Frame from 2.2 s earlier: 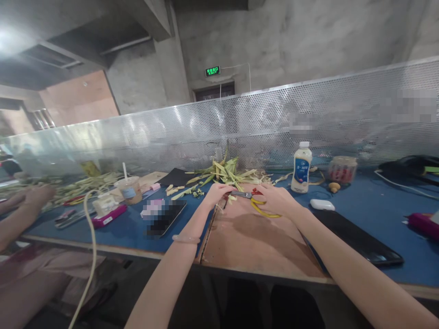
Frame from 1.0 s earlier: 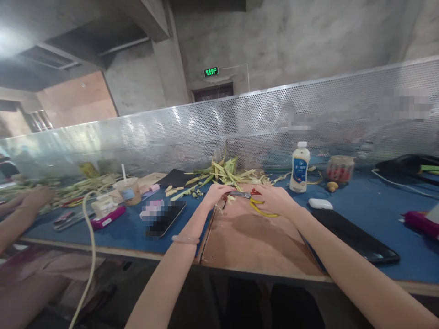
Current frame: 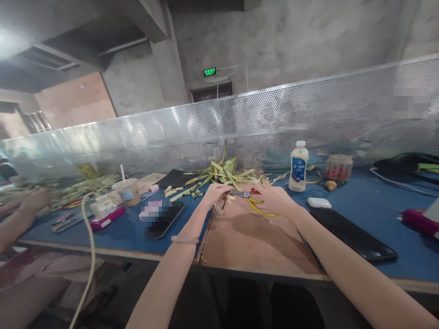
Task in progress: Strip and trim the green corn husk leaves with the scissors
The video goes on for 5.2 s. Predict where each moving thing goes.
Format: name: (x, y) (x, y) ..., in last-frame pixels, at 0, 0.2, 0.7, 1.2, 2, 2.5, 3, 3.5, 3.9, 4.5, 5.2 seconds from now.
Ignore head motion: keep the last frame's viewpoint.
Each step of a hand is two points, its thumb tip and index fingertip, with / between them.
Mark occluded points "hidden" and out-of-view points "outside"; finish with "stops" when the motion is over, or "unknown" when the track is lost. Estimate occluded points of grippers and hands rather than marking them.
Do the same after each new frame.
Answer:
red and yellow handled scissors: (252, 197) (251, 197) (251, 198) (250, 199) (260, 189) (264, 183) (260, 184) (261, 186) (261, 185) stops
small folded corn husk piece: (226, 196) (225, 196) (224, 197) (223, 199) (221, 198) (226, 196) (244, 193) (247, 192) stops
left hand: (230, 188)/(234, 190) (230, 188)/(234, 190) (231, 189)/(235, 190) (232, 190)/(236, 191) (227, 189)/(227, 191) (231, 190)/(233, 186) (247, 200)/(244, 181) (249, 199)/(246, 180) (248, 198)/(249, 185) (244, 191)/(243, 195) (244, 195)/(242, 193)
right hand: (252, 200)/(254, 197) (253, 202)/(253, 198) (253, 202)/(255, 198) (252, 202)/(253, 199) (260, 192)/(264, 188) (264, 185)/(270, 181) (251, 185)/(259, 182) (251, 188)/(258, 186) (250, 187)/(259, 185) stops

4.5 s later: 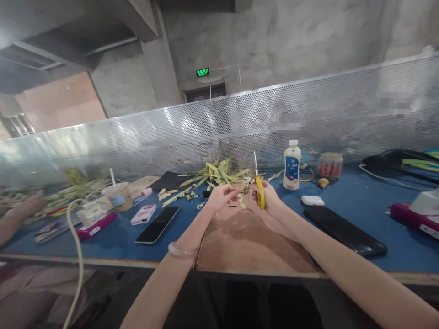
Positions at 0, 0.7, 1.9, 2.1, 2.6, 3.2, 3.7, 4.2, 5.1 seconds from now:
red and yellow handled scissors: (259, 185) (259, 186) (264, 200) (278, 200) stops
small folded corn husk piece: (244, 193) (244, 193) (240, 201) (242, 203) (240, 196) (240, 195) (243, 195) (243, 206) (246, 213)
left hand: (239, 192)/(238, 195) (239, 196)/(237, 194) (241, 208)/(234, 211) (237, 208)/(235, 211) (237, 196)/(237, 198) (236, 194)/(236, 194) (239, 196)/(241, 195) (243, 198)/(245, 195) (248, 211)/(249, 209)
right hand: (249, 186)/(257, 185) (248, 186)/(256, 184) (263, 200)/(266, 198) (259, 188)/(259, 190) (247, 193)/(244, 193) (245, 196)/(243, 196) (247, 192)/(246, 195) unknown

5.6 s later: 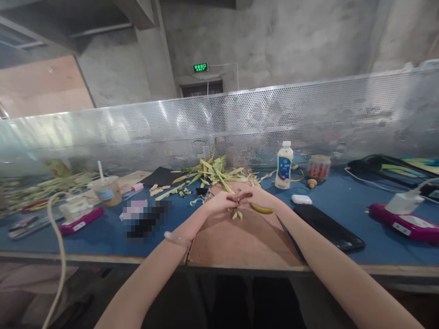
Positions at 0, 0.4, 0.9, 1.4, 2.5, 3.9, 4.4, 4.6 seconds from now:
red and yellow handled scissors: (260, 206) (260, 206) (260, 206) (260, 206) (260, 201) (252, 196) (249, 200) (247, 201)
small folded corn husk piece: (237, 210) (238, 211) (237, 211) (237, 208) (235, 207) (215, 198) (218, 202) (218, 203)
left hand: (239, 206)/(239, 207) (239, 206)/(239, 208) (242, 206)/(240, 207) (238, 204)/(237, 208) (239, 204)/(237, 207) (219, 191)/(218, 194) (225, 196)/(221, 200) (225, 196)/(223, 199)
right hand: (241, 202)/(236, 200) (240, 202)/(239, 205) (238, 198)/(241, 205) (238, 203)/(234, 199) (248, 196)/(251, 197) (250, 198)/(250, 192) (251, 203)/(250, 201) (249, 204)/(250, 202)

